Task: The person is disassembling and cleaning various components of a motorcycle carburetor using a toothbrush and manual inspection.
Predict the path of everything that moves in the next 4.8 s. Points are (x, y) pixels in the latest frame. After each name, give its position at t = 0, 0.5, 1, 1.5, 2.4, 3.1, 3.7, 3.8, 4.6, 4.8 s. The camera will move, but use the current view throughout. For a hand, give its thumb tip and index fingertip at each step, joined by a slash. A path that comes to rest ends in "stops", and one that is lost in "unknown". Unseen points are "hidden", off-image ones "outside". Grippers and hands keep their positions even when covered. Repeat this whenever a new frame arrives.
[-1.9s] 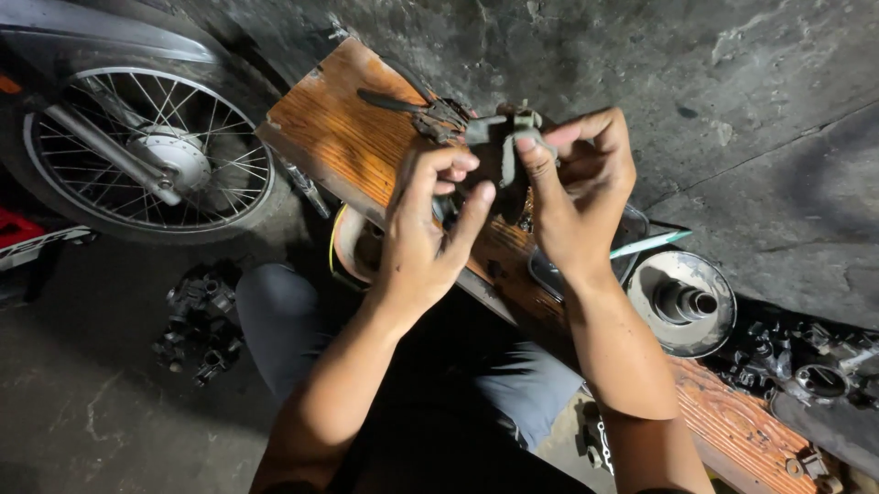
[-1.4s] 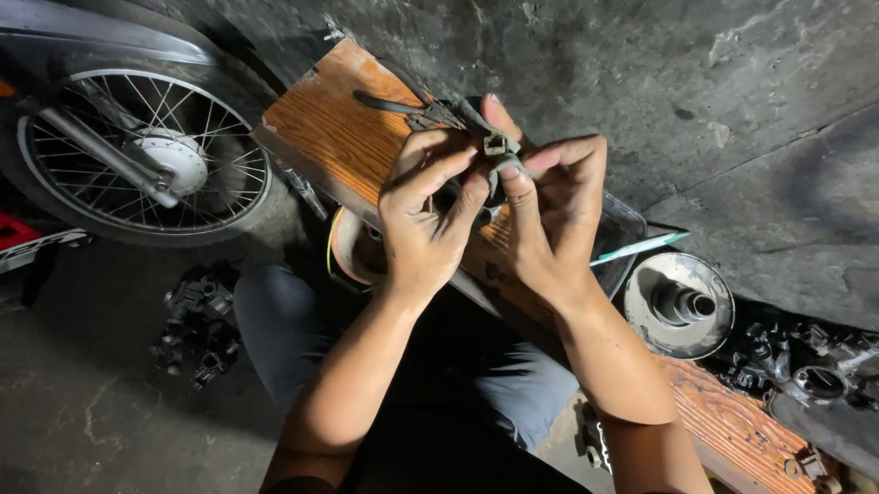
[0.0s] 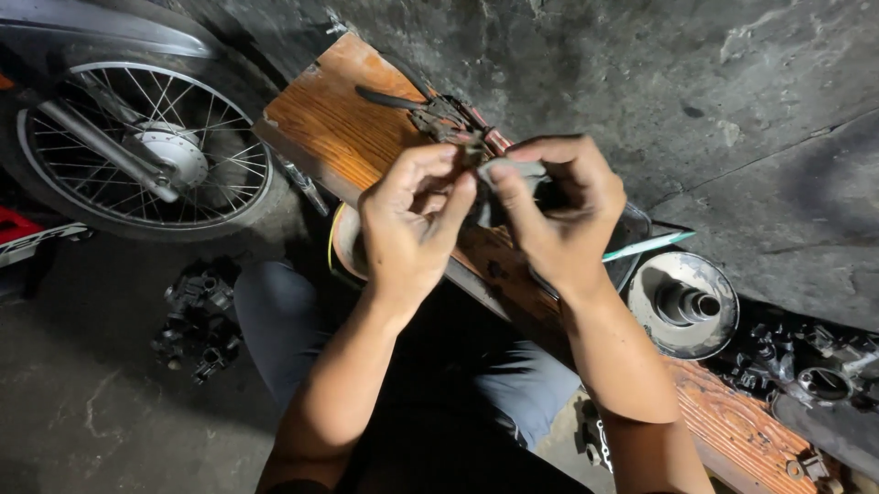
gray cleaning rag: (505, 181) (528, 169) (534, 177) (546, 169) (550, 165) (523, 201) (553, 179) (549, 175) (530, 206) (554, 162)
black choke valve with cable and plug: (456, 178) (460, 186) (472, 190) (479, 196) (491, 234) (485, 194) (490, 196) (496, 191) (507, 282) (508, 229)
left hand: (477, 176)/(461, 154) (485, 184)/(472, 162) (482, 189)/(482, 162) (490, 194)/(495, 165) (495, 194)/(512, 233) (487, 199)/(503, 183) (507, 208)/(499, 180) (505, 204)/(500, 174) (483, 199)/(503, 214) (468, 186)/(496, 169)
right hand: (481, 169)/(507, 152) (505, 159)/(531, 135) (501, 163)/(530, 160) (528, 149)/(553, 153) (529, 142)/(551, 148) (518, 165)/(536, 165) (537, 153)/(563, 163) (538, 146)/(563, 154) (555, 147)/(537, 154) (582, 128)/(609, 109)

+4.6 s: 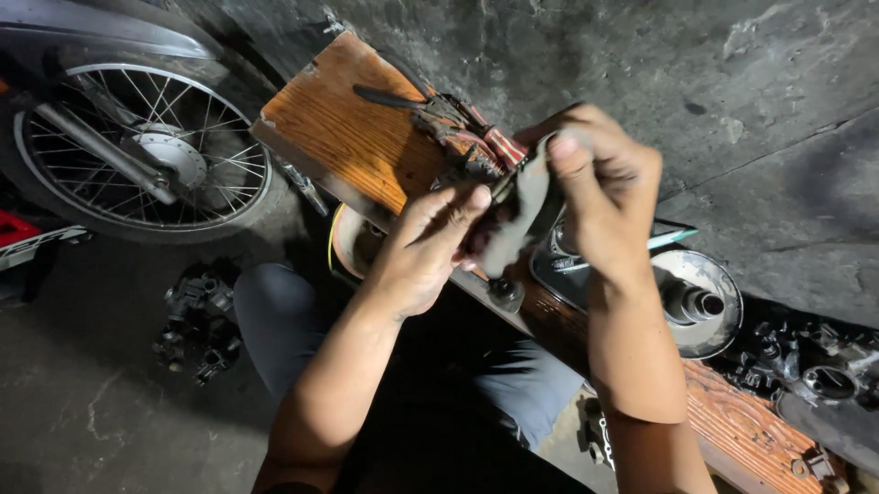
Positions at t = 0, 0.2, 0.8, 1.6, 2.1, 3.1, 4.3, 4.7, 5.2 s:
gray cleaning rag: (525, 203) (548, 158) (471, 214) (496, 212) (515, 136) (517, 204) (506, 232) (527, 236) (522, 241)
black choke valve with cable and plug: (503, 281) (502, 228) (438, 174) (464, 186) (463, 159) (485, 188) (469, 199) (479, 221) (472, 243)
left hand: (477, 197)/(497, 212) (460, 184)/(490, 167) (416, 167)/(455, 145) (461, 188)/(459, 164) (429, 194)/(424, 165) (477, 214)/(477, 178) (462, 204)/(455, 195) (464, 232)/(473, 195) (445, 260)/(465, 223)
right hand: (549, 142)/(531, 150) (577, 123)/(605, 102) (468, 220)/(470, 197) (481, 201)/(506, 189) (559, 127)/(553, 114) (532, 150)/(536, 140) (493, 201)/(512, 190) (504, 226)/(514, 202) (505, 253)/(504, 231)

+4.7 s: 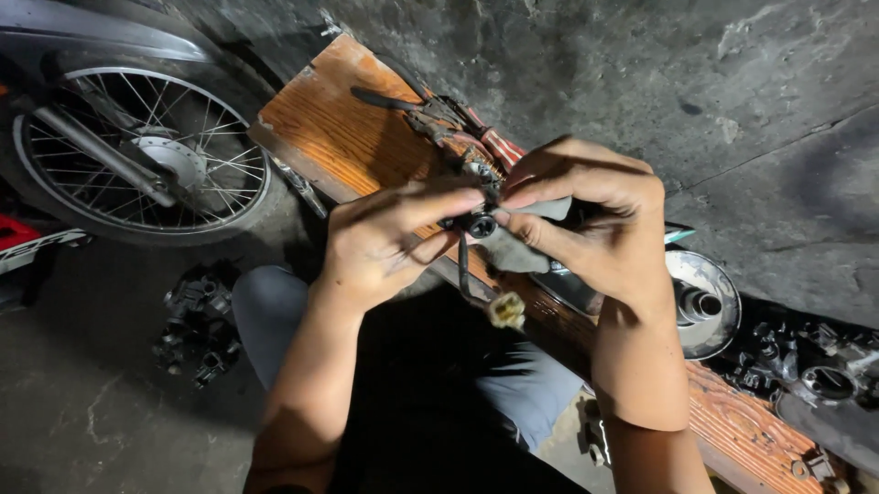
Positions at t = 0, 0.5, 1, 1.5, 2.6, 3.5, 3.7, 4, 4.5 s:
gray cleaning rag: (522, 236) (518, 241) (529, 241) (506, 204) (386, 123) (634, 182) (629, 185) (631, 186) (651, 174)
black choke valve with cable and plug: (475, 222) (468, 244) (464, 237) (477, 190) (567, 183) (675, 220) stops
left hand: (461, 233)/(468, 196) (442, 260)/(461, 223) (445, 258)/(448, 212) (476, 221)/(445, 160) (384, 118)/(368, 109) (674, 151)/(659, 202) (658, 160)/(647, 208) (653, 160)/(652, 207) (686, 162)/(674, 195)
right hand: (499, 226)/(509, 203) (501, 253)/(500, 232) (531, 240)/(519, 221) (513, 251)/(484, 172) (567, 122)/(531, 132) (702, 169)/(655, 202) (693, 177)/(650, 205) (691, 178)/(652, 210) (712, 176)/(669, 191)

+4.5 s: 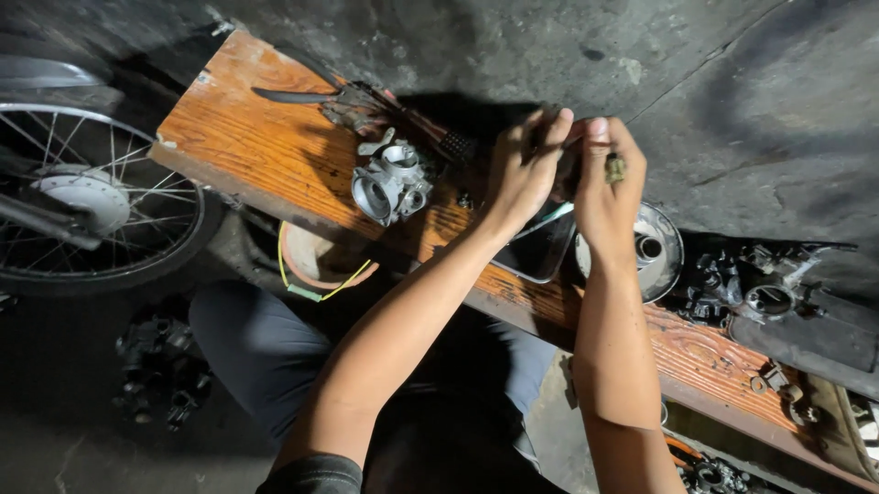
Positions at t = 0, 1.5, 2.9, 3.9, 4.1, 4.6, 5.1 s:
gray cleaning rag: (541, 130) (270, 135) (256, 151) stops
black choke valve with cable and plug: (577, 167) (403, 159) (431, 178) (439, 156) (448, 157) (422, 186) (423, 190)
silver carburetor body: (390, 185) (390, 185) (388, 207) (392, 183) (375, 182) (371, 191) (368, 194)
left hand: (574, 112)/(577, 146) (294, 131)/(272, 108) (422, 205)/(408, 165) (418, 217)/(371, 167) (395, 208)/(350, 157) (389, 221)/(339, 160) (395, 238)/(345, 160)
right hand: (603, 121)/(570, 143) (394, 125)/(385, 117) (439, 205)/(439, 161) (426, 190)/(450, 148) (430, 181)/(450, 139) (408, 213)/(421, 173) (410, 212)/(424, 178)

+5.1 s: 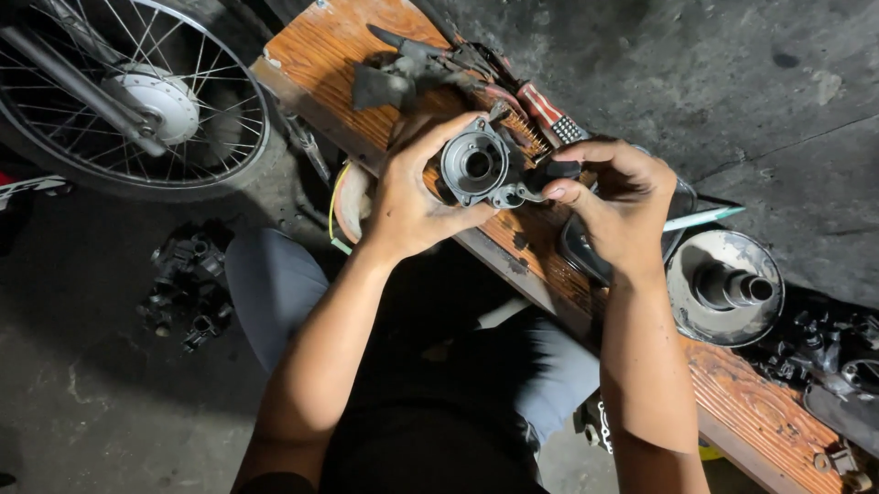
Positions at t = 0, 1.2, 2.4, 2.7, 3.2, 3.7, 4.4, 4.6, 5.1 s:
black choke valve with cable and plug: (552, 173) (530, 184) (530, 160) (535, 160) (518, 160) (510, 163) stops
silver carburetor body: (481, 163) (489, 180) (493, 158) (499, 155) (492, 160) (489, 172) (488, 174) (489, 172) (480, 165)
left hand: (506, 214)/(487, 118) (505, 229)/(495, 136) (510, 193)/(496, 106) (517, 189)/(513, 105) (525, 196)/(513, 114) (505, 190)/(511, 120) (502, 196)/(502, 122) (504, 193)/(502, 126) (517, 216)/(496, 129)
right hand: (533, 192)/(555, 161) (522, 210)/(535, 171) (535, 179)/(538, 138) (541, 172)/(543, 136) (524, 181)/(525, 141) (537, 212)/(539, 133) (544, 204)/(529, 153) (524, 174)/(517, 133) (506, 175)/(510, 148)

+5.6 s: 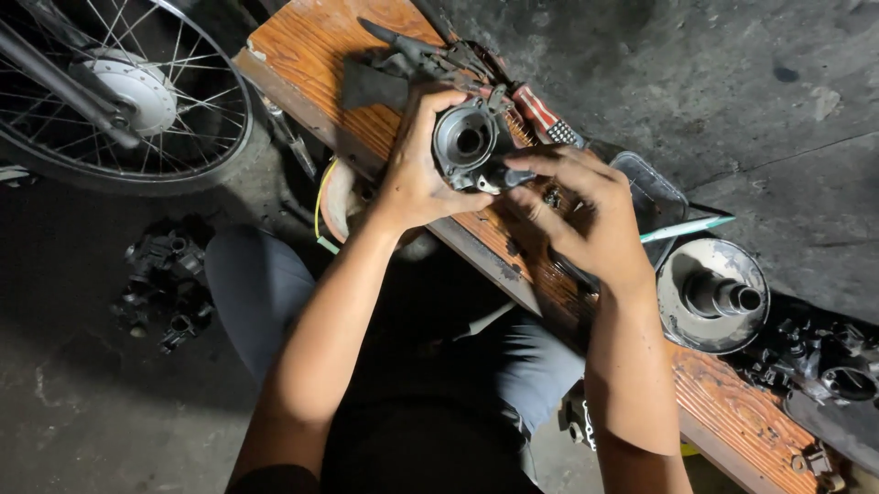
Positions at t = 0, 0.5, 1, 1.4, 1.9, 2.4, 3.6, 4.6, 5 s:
black choke valve with cable and plug: (505, 176) (521, 179) (524, 180) (525, 182) (523, 180) (515, 179) (509, 180) (514, 157) (509, 154)
silver carburetor body: (467, 143) (483, 141) (487, 144) (497, 144) (494, 144) (487, 142) (484, 140) (471, 120) (467, 118)
left hand: (490, 194)/(463, 99) (500, 188)/(473, 95) (499, 190)/(479, 94) (503, 194)/(497, 97) (505, 192)/(491, 94) (500, 193)/(482, 92) (513, 202)/(476, 89) (496, 181)/(454, 76) (491, 177)/(450, 77)
right hand: (514, 200)/(510, 163) (523, 200)/(536, 167) (526, 202)/(537, 166) (531, 205)/(536, 167) (527, 202)/(536, 167) (515, 200)/(526, 162) (512, 199)/(514, 164) (598, 185)/(595, 162) (719, 194)/(731, 193)

